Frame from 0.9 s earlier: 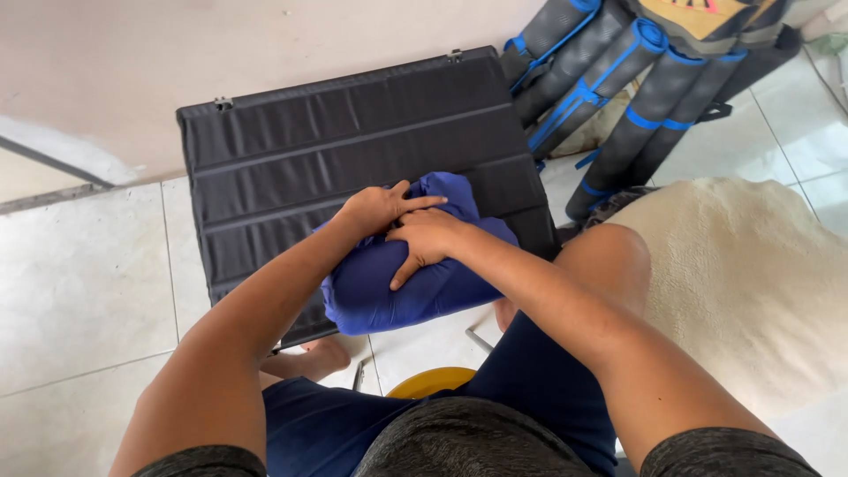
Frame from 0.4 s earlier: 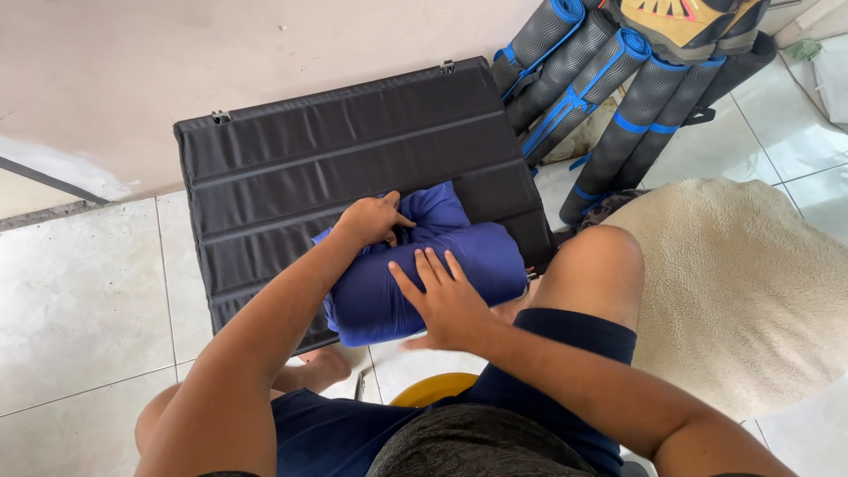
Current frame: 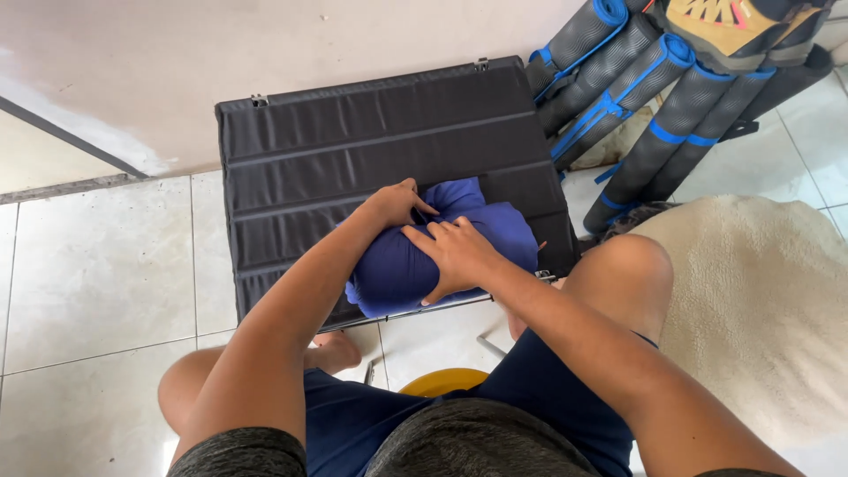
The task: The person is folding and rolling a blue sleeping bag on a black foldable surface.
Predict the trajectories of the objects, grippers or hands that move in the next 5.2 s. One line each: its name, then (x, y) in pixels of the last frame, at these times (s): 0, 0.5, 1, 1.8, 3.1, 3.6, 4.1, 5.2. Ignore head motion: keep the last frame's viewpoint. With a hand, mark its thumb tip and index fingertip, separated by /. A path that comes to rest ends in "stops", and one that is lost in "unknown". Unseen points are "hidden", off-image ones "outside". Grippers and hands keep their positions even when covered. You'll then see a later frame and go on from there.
left hand: (416, 227)/(434, 211) (428, 210)/(427, 198) (423, 221)/(430, 211) (409, 233)/(384, 234) (382, 234)/(339, 244) (374, 239)/(343, 243) (398, 245)/(388, 216) (404, 246)/(406, 223)
right hand: (426, 304)/(402, 228) (426, 315)/(401, 246) (413, 282)/(399, 233) (451, 279)/(452, 220) (466, 226)/(510, 213) (469, 230)/(493, 209) (416, 261)/(427, 228) (415, 245)/(421, 220)

